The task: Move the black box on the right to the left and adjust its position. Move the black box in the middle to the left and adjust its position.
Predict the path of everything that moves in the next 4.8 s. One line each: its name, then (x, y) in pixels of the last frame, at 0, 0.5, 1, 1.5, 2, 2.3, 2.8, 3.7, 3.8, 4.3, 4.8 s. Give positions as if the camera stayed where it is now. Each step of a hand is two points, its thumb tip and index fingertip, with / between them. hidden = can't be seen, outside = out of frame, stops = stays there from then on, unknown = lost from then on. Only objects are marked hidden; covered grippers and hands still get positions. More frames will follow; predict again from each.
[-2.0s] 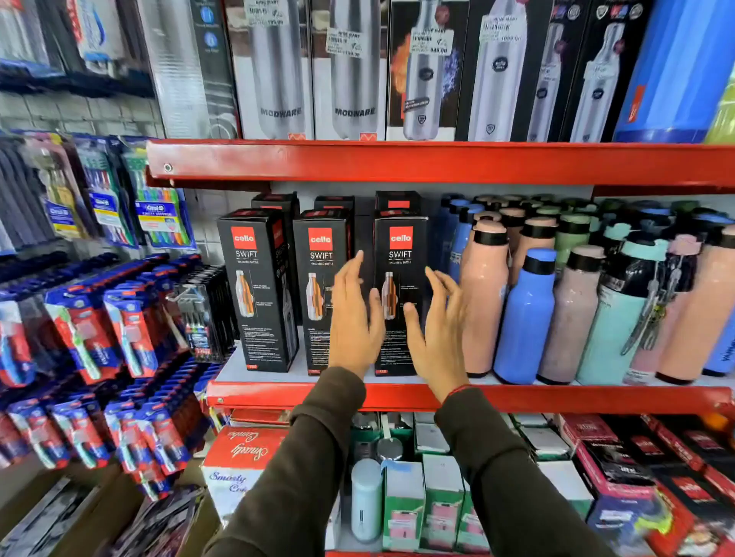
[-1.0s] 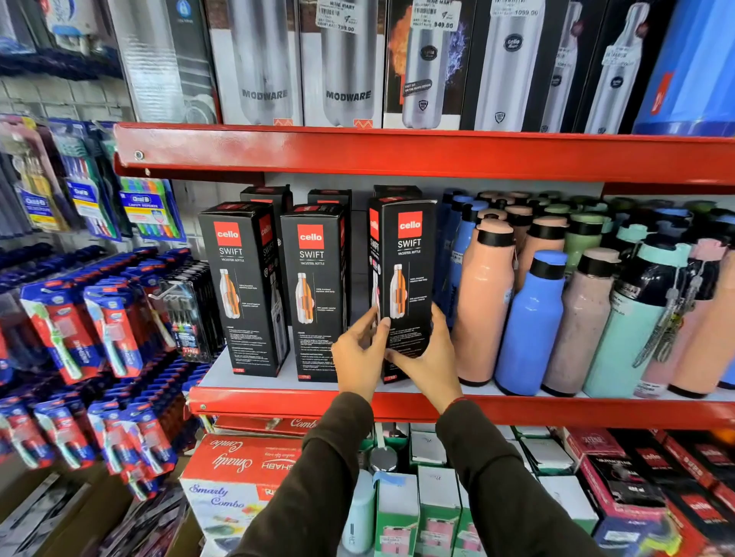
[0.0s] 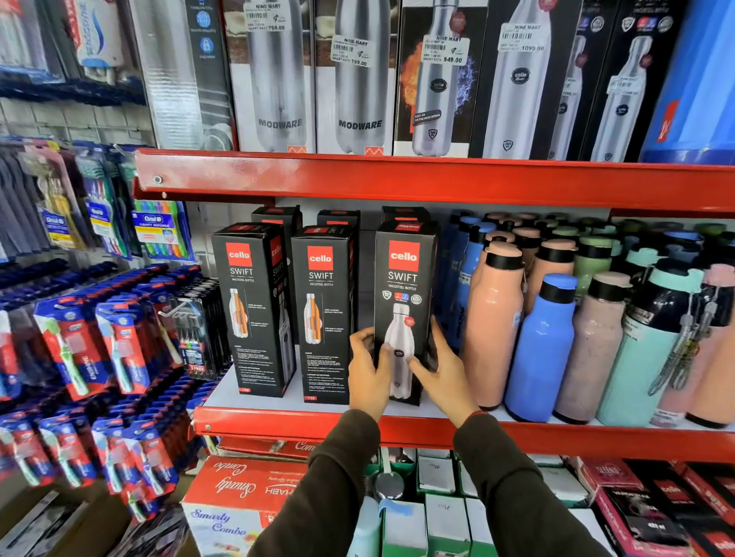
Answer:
black Cello Swift bottle box: (325, 316) (325, 316) (325, 316) (325, 316) (325, 316) (325, 316) (324, 312) (331, 300) (331, 301) (324, 304) (329, 311)
left hand: (386, 346)/(377, 333) (389, 347)/(376, 328) (390, 349)/(378, 328) (390, 351)/(379, 331) (369, 350)/(367, 329) (312, 344)/(295, 318) (311, 349)/(300, 333) (300, 341)/(299, 318) (299, 344)/(299, 324) (305, 350)/(300, 337) (307, 357)/(301, 345)
right hand: (409, 358)/(428, 313) (415, 361)/(426, 319) (418, 361)/(429, 320) (419, 361)/(429, 321) (425, 356)/(434, 335) (363, 352)/(364, 327) (337, 372)/(351, 332) (302, 361)/(348, 317) (308, 363)/(352, 312) (339, 359)/(349, 314) (342, 364)/(353, 330)

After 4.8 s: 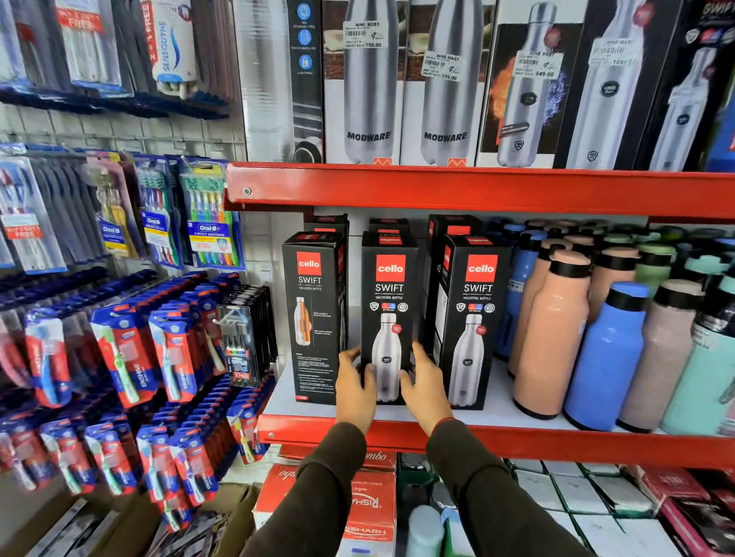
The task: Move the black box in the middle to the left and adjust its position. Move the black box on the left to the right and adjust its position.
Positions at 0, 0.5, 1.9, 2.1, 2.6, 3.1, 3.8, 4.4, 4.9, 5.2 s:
black Cello Swift bottle box: (315, 318) (315, 318) (316, 317) (313, 309) (320, 303) (300, 310) (314, 316) (312, 322) (305, 326) (305, 327)
left hand: (370, 365)/(362, 353) (372, 363)/(363, 350) (295, 351)/(300, 342) (294, 345)/(296, 333) (275, 333)/(289, 327) (280, 345)/(285, 341) (296, 354)/(290, 344) (286, 360)/(287, 350) (282, 374)/(282, 364) (275, 378)/(272, 368)
right hand: (402, 372)/(411, 338) (407, 372)/(412, 336) (333, 376)/(337, 340) (312, 380)/(332, 332) (286, 366)/(328, 324) (301, 367)/(337, 318) (327, 368)/(338, 324) (330, 363)/(340, 333) (327, 377)/(336, 346) (345, 373)/(346, 352)

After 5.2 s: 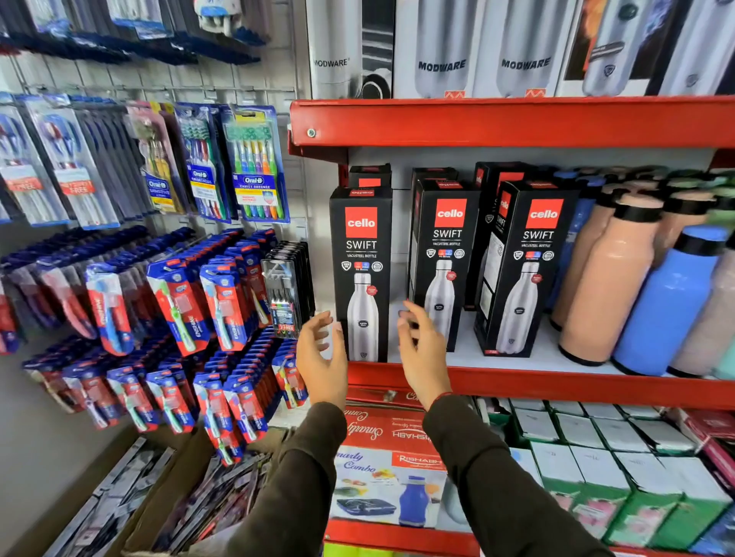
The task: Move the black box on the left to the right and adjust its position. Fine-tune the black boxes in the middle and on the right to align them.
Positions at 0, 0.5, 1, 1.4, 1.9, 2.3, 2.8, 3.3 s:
left hand: (335, 324)/(331, 315) (427, 304)/(415, 277) (418, 304)/(412, 290) (418, 319)/(407, 303) (431, 323)/(418, 310) (519, 317)/(510, 288) (504, 305)/(488, 296) (513, 315)/(497, 307)
right hand: (403, 320)/(402, 300) (461, 301)/(471, 282) (458, 308)/(466, 292) (465, 323)/(470, 303) (486, 322)/(487, 303) (550, 308)/(559, 289) (545, 306)/(543, 292) (559, 316)/(554, 304)

